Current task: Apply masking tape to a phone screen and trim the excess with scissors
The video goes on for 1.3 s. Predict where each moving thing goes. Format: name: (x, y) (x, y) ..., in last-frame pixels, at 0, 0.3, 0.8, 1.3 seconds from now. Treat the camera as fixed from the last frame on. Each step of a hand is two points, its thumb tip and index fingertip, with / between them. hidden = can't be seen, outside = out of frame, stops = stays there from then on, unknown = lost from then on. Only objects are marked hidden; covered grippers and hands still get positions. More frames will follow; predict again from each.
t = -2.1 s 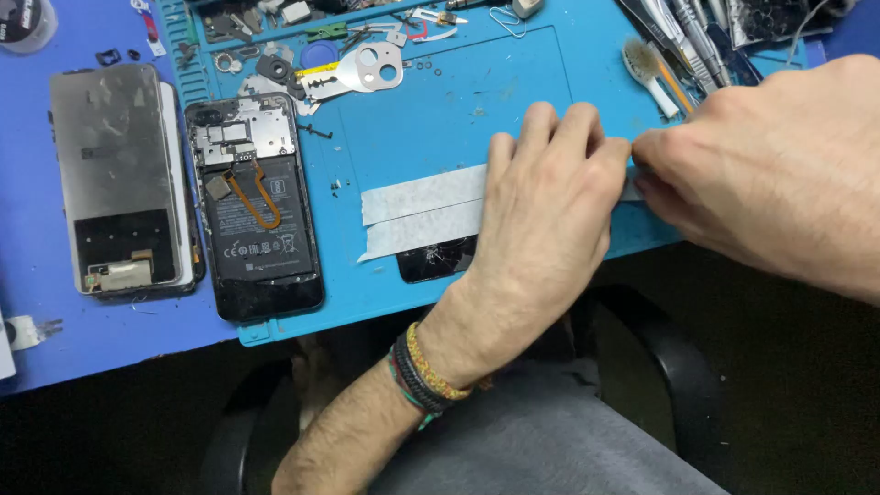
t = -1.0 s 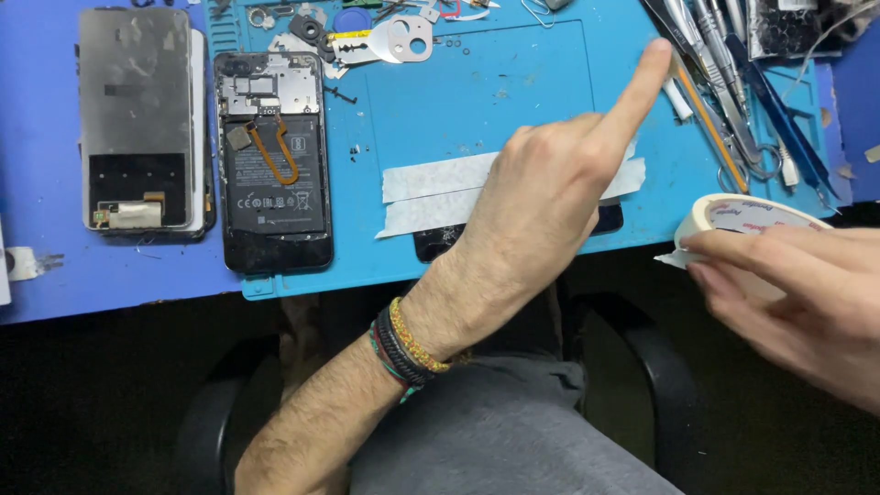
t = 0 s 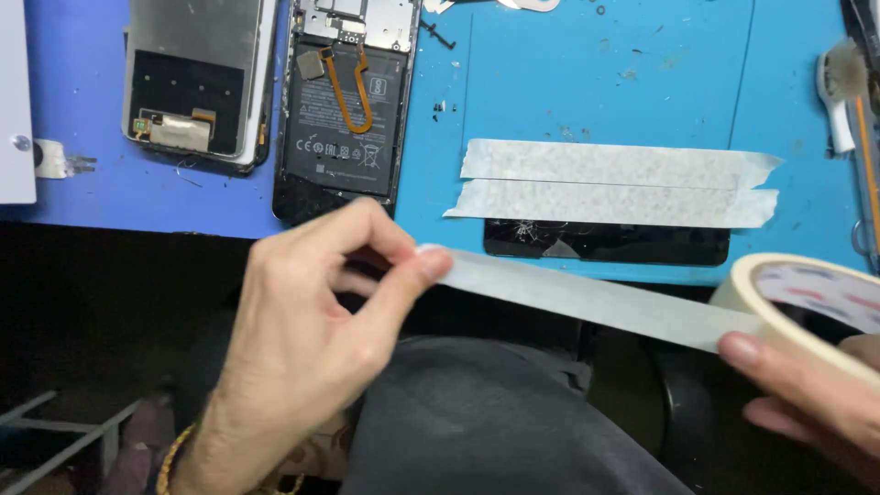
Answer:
roll of masking tape: (811, 313) (824, 286) (838, 256) (835, 262)
left hand: (442, 256)/(409, 278) (443, 232)/(403, 261) (461, 235)/(430, 259) (460, 236)/(427, 260)

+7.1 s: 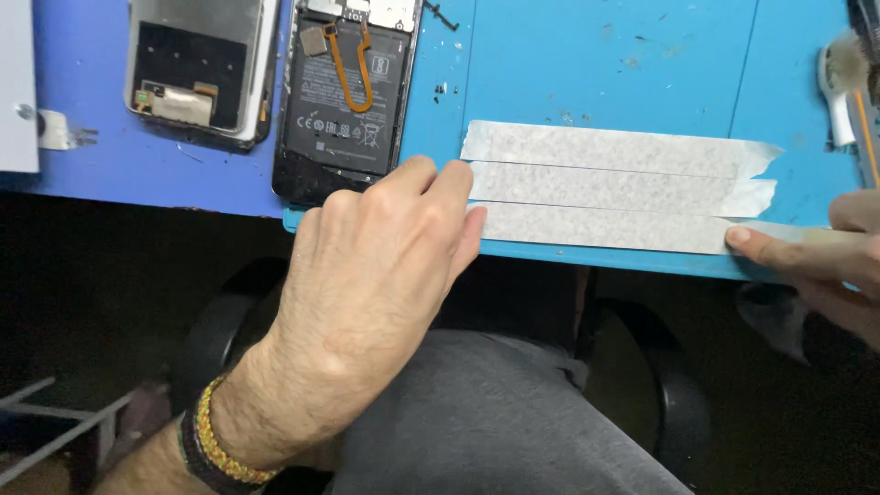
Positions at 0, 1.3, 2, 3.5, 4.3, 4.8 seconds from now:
left hand: (476, 218)/(436, 221) (682, 382)/(730, 247) (615, 385)/(641, 236) (509, 276)/(544, 241) (696, 321)/(757, 234) (746, 305)/(732, 239)
right hand: (798, 269)/(727, 232) (817, 254)/(820, 281) (835, 259)/(840, 301) (740, 255)/(783, 260) (817, 245)/(853, 253) (813, 231)/(830, 253)

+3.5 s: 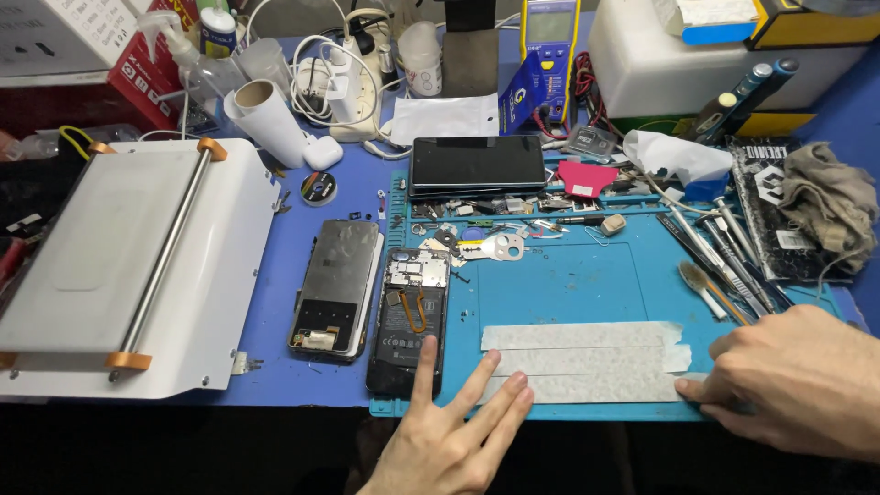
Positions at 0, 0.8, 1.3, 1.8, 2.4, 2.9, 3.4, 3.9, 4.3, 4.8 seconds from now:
roll of masking tape: hidden hidden hidden (761, 375) outside (803, 267) (815, 253) (831, 235) stops
left hand: (513, 420)/(532, 396) (672, 456)/(672, 379) (687, 432)/(657, 385) (674, 371)/(669, 378) (668, 374)/(666, 384) (643, 420)/(647, 358) (617, 474)/(601, 361) outside/(602, 376) outside/(551, 391) outside/(517, 396)
right hand: (692, 401)/(730, 403) (724, 384)/(753, 387) (713, 374)/(738, 389) (711, 380)/(752, 407) (746, 494)/(720, 466) (759, 264)/(769, 234) (656, 460)/(643, 396) (652, 467)/(656, 406) (638, 453)/(632, 391) (629, 461)/(628, 398)

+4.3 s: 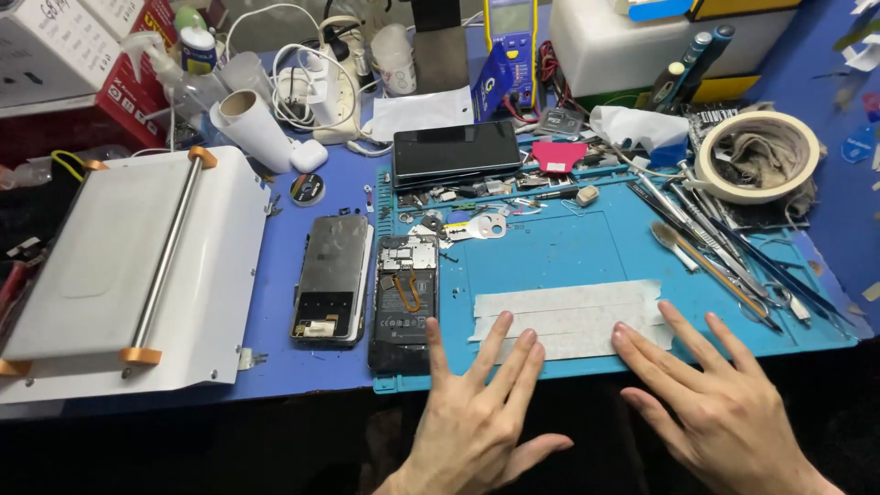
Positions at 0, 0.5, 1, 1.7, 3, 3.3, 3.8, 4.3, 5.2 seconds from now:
phone screen covered with masking tape: (567, 322) (567, 322) (567, 322) (567, 322) (567, 322) (567, 322) (567, 322) (596, 320) (571, 262)
small metal scissors: (752, 289) (752, 289) (752, 289) (752, 289) (752, 289) (752, 289) (752, 289) (752, 289) (797, 306)
left hand: (573, 441)/(540, 344) (546, 443)/(509, 351) (549, 407)/(535, 340) (551, 398)/(535, 339) (524, 388)/(536, 342) (522, 386)/(536, 342) (542, 344)/(535, 318) (592, 365)/(574, 280) (590, 223)/(565, 189)
right hand: (627, 394)/(615, 337) (618, 402)/(611, 342) (568, 400)/(560, 337) (565, 397)/(551, 339) (578, 398)/(541, 347) (578, 389)/(546, 344) (663, 345)/(645, 318) (757, 350)/(746, 332) (790, 296)/(787, 285)

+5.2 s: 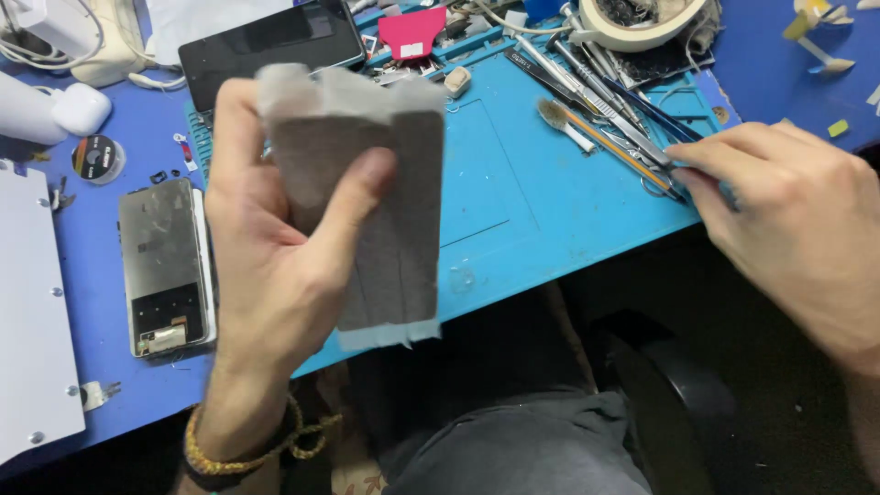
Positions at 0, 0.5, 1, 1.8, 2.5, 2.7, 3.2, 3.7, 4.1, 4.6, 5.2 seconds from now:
phone screen covered with masking tape: (374, 217) (290, 327) (414, 338) (414, 302) stops
small metal scissors: (683, 179) (679, 163) (649, 177) (491, 242) (491, 242) (492, 242) (503, 239) (503, 238) (507, 237) (509, 237) (517, 234)
left hand: (380, 157)/(333, 111) (223, 235)/(249, 182) (404, 247)/(429, 224) (422, 244)/(438, 235) (428, 247)/(444, 237) (427, 248)/(442, 247) (426, 247)/(442, 241) (425, 246)/(442, 225) (427, 244)/(444, 227) (428, 249)/(446, 243) (420, 250)/(442, 251)
right hand: (676, 168)/(673, 155) (708, 178)/(707, 148) (630, 211)/(628, 172) (485, 286)/(520, 259) (486, 294)/(516, 251) (489, 300)/(513, 254) (503, 297)/(524, 246) (499, 294)/(525, 244) (507, 294)/(529, 240) (510, 299)/(531, 242) (520, 294)/(531, 256)

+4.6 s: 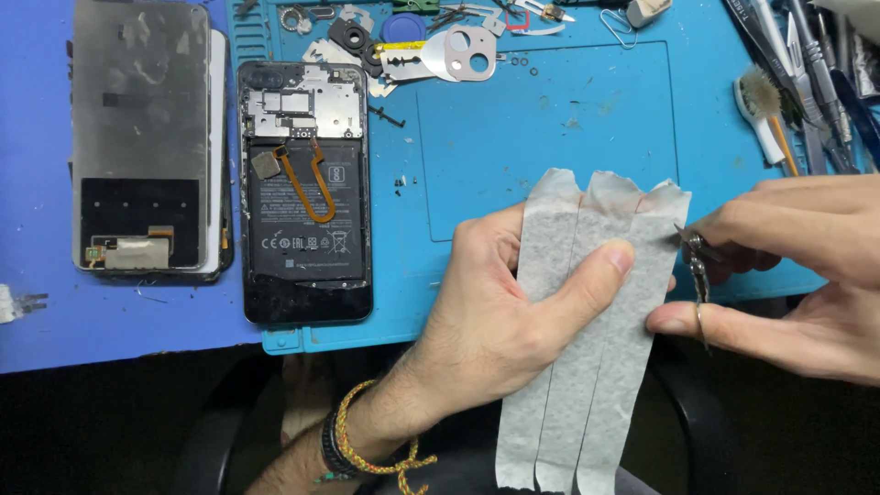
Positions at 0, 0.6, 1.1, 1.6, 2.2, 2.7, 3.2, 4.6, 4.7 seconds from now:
small metal scissors: (694, 254) (711, 254) (731, 274) (739, 267) (727, 274) (726, 267) (721, 253) (731, 259) (732, 257)
left hand: (624, 252)/(633, 245) (624, 254)/(630, 257) (637, 268)/(633, 278) (623, 260)/(617, 271) (627, 254)/(624, 265) (627, 256)/(625, 256) (632, 256)/(607, 287) (634, 256)/(614, 282) (635, 258)/(620, 278)
right hand: (650, 327)/(696, 263) (666, 326)/(691, 281) (701, 359)/(703, 262) (710, 347)/(708, 265) (686, 353)/(713, 273) (687, 346)/(719, 270) (681, 332)/(726, 259) (706, 330)/(708, 270) (714, 323)/(726, 270)

